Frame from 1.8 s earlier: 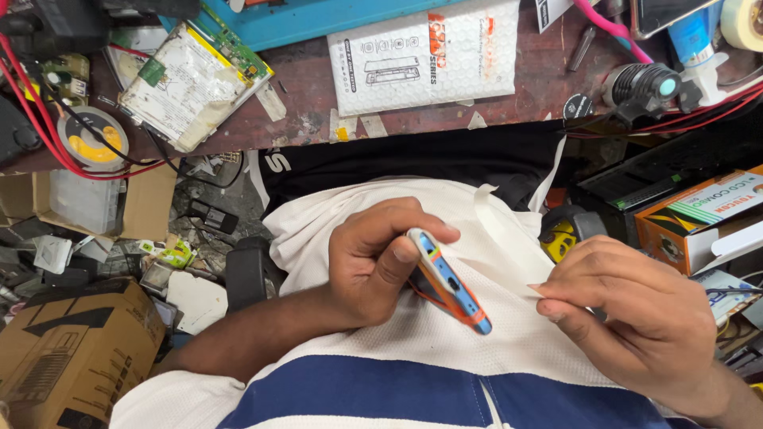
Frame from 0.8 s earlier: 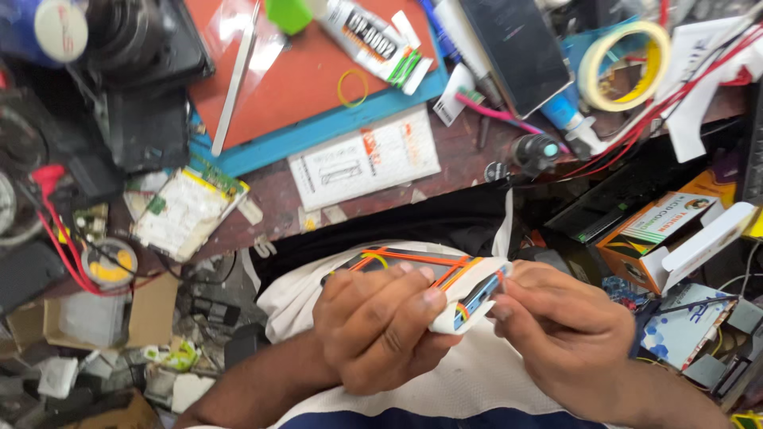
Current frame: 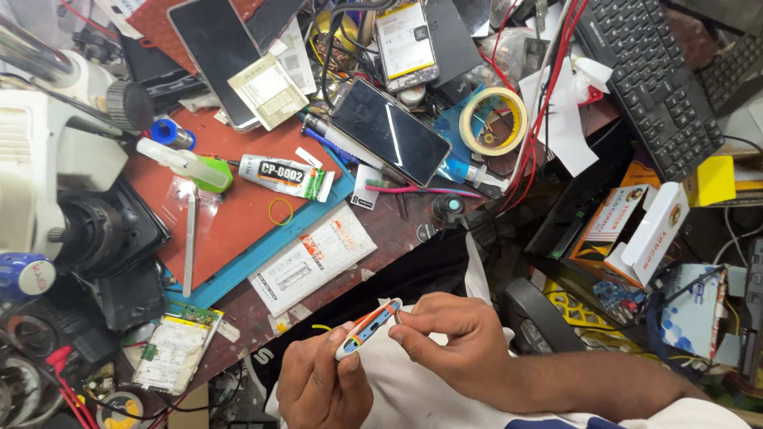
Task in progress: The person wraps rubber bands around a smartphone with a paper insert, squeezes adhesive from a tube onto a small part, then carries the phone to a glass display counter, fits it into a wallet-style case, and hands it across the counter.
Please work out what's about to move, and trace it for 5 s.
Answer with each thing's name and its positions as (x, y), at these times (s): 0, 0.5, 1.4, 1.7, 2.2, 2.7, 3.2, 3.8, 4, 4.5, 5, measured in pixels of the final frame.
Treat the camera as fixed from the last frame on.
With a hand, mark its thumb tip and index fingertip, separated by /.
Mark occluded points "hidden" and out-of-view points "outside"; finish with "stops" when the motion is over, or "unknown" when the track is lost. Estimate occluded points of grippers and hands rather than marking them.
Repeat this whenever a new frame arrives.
blue smartphone bound with rubber bands: (366, 330) (379, 323) (391, 337) (400, 350) (430, 387) (417, 381) (407, 360) (392, 359) (390, 353) (365, 380) (387, 371)
strip of white masking tape: (391, 306) (402, 301) (423, 303) (435, 313) (437, 372) (421, 367) (427, 335) (444, 358) (444, 361) (403, 366) (425, 362)
left hand: (352, 344)/(341, 325) (368, 345)/(353, 324) (412, 376)/(374, 340) (423, 386)/(390, 336) outside/(410, 384) outside/(389, 350) (393, 363)/(414, 321) (374, 371)/(400, 340) (372, 364)/(396, 340) (388, 414)/(377, 354) (393, 388)/(379, 370)
right hand: (398, 336)/(396, 326) (408, 328)/(401, 318) (428, 322)/(426, 309) (437, 324)/(439, 319) (456, 361)/(451, 342) (444, 352)/(439, 343) (442, 337)/(436, 325) (467, 375)/(462, 355) (458, 381)/(455, 358) (419, 378)/(413, 356) (439, 377)/(433, 353)

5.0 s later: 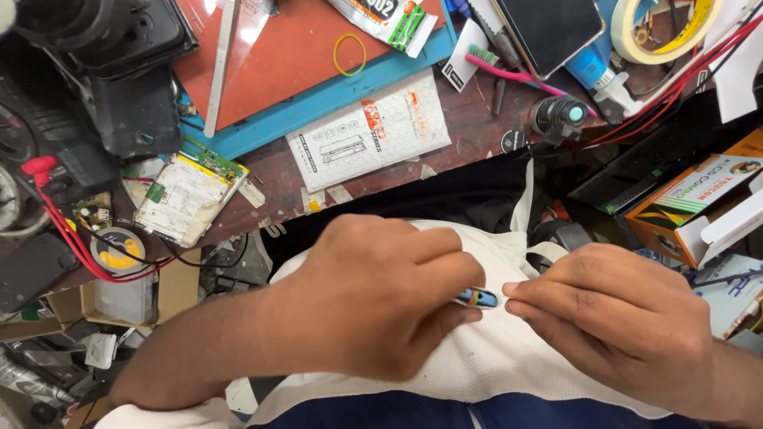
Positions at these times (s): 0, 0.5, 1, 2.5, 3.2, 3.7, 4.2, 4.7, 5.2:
blue smartphone bound with rubber bands: (472, 297) (493, 293) (492, 290) (470, 301) (374, 268) (369, 264) (376, 267) (386, 272) (401, 278)
strip of white masking tape: (503, 294) (502, 280) (496, 283) (492, 300) (463, 288) (443, 280) (448, 272) (454, 263) (460, 254)
left hand: (473, 317)/(463, 294) (498, 313)/(461, 296) (492, 307)/(460, 290) (468, 310)/(473, 285) (383, 258)/(368, 241) (376, 259)/(367, 238) (389, 226)/(377, 193) (377, 219)/(386, 158) (382, 321)/(448, 237)
right hand: (514, 314)/(521, 288) (516, 295)/(523, 275) (509, 300)/(517, 279) (501, 319)/(503, 288) (468, 297)/(479, 289) (461, 309)/(481, 299) (432, 277)/(435, 267) (381, 260)/(383, 251) (444, 282)/(451, 269)

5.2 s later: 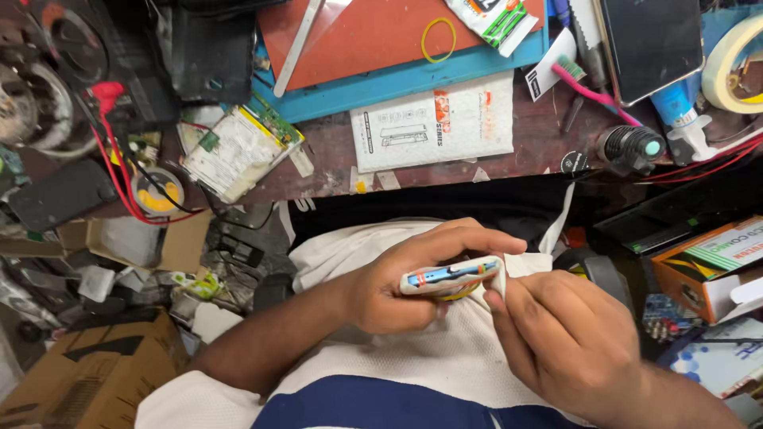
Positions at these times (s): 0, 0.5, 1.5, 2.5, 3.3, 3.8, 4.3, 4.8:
blue smartphone bound with rubber bands: (449, 279) (423, 241) (473, 270) (509, 322) (489, 333) (496, 286) (514, 309) (501, 312)
strip of white masking tape: (513, 267) (505, 274) (519, 280) (548, 332) (513, 336) (497, 278) (514, 303) (522, 308)
left hand: (421, 317)/(508, 248) (420, 267)/(472, 207) (456, 228)/(489, 244) (505, 365)/(493, 313) (543, 409)/(520, 309) (532, 336)/(502, 286) (548, 339)/(537, 269) (538, 343)/(524, 290)
right hand: (488, 291)/(502, 280) (541, 332)/(554, 325) (557, 314)/(568, 302) (548, 350)/(560, 334) (538, 342)/(534, 318) (514, 362)/(656, 264) (549, 318)/(727, 278) (537, 332)/(698, 239)

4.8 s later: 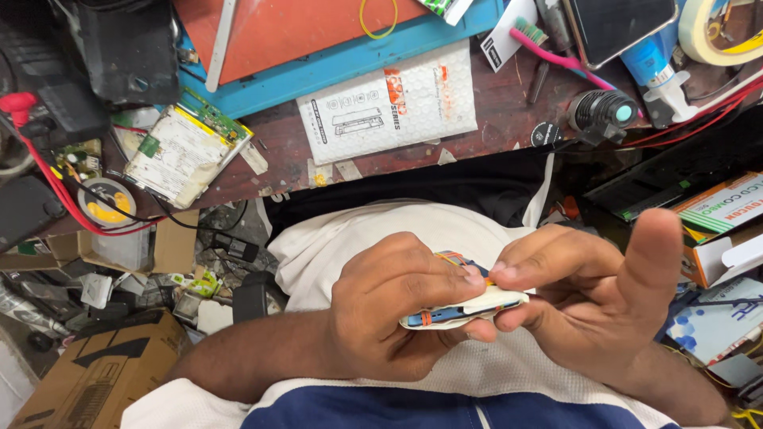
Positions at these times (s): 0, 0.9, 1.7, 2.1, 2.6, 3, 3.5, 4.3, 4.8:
blue smartphone bound with rubber bands: (461, 305) (455, 275) (448, 226) (413, 212) (390, 216) (381, 210) (398, 221) (432, 231) (424, 260)
strip of white masking tape: (483, 299) (473, 262) (466, 218) (415, 160) (366, 167) (338, 153) (273, 219) (316, 253) hidden
left hand: (498, 336)/(476, 283) (490, 301)/(465, 252) (472, 237)/(469, 212) (397, 156)/(415, 149) (395, 165)/(393, 145) (358, 147)/(367, 138) (292, 228)/(299, 189) (329, 227)/(330, 208) (427, 277)/(389, 250)
right hand: (508, 319)/(663, 214) (498, 278)/(657, 164) (499, 222)/(586, 149) (462, 171)/(503, 103) (433, 209)/(449, 212) (477, 206)/(471, 201) (501, 218)/(498, 206) (550, 215)/(542, 212) (498, 241)/(492, 232)

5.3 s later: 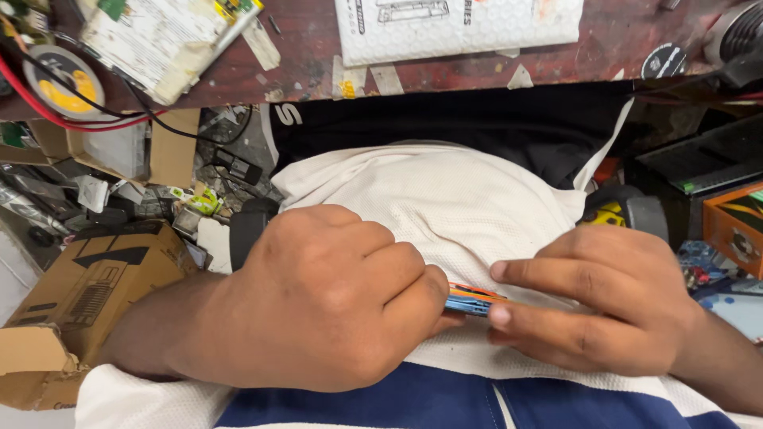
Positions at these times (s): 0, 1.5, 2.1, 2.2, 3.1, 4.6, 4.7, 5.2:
blue smartphone bound with rubber bands: (467, 300) (457, 236) (442, 86) (442, 19) (461, 39) (435, 16) stops
CP-0002 adhesive tube: outside outside outside outside outside (644, 132) (722, 133) outside
small orange tube cap: hidden hidden hidden hidden hidden (470, 173) (454, 151) outside
left hand: (445, 315)/(424, 279) (466, 274)/(471, 240) (420, 106)/(401, 89) (418, 28)/(398, 17) (452, 25)/outside (494, 194)/(486, 165) (476, 165)/(460, 145) outside
right hand: (482, 340)/(494, 306) (516, 243)/(530, 228) (596, 46)/(599, 18) outside outside (614, 152)/(591, 106) (674, 154)/(656, 116) outside

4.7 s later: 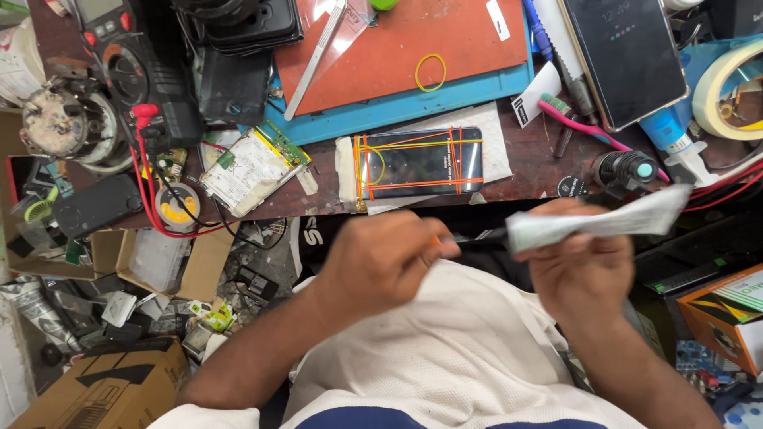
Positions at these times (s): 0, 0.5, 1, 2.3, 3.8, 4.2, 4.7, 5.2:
blue smartphone bound with rubber bands: (414, 163) (414, 163) (414, 163) (414, 163) (434, 170) (445, 191) (446, 200) (441, 201)
CP-0002 adhesive tube: (593, 223) (721, 217) (736, 226) (683, 219) (679, 232) (595, 220) (534, 226) (568, 176)
small orange tube cap: (434, 243) (409, 136) (383, 26) (383, 26) hidden hidden hidden hidden
small flat white strip: (497, 19) (497, 19) (503, 33) hidden (446, 55) hidden hidden hidden
left hand: (449, 251)/(437, 238) (404, 76)/(402, 49) (489, 19)/(488, 24) unknown
right hand: (587, 243)/(570, 219) (700, 234)/(665, 209) (692, 233)/(664, 205) (644, 224)/(620, 203) (711, 251)/(679, 229) (649, 244)/(641, 206) (564, 250)/(582, 205) (624, 204)/(613, 152)

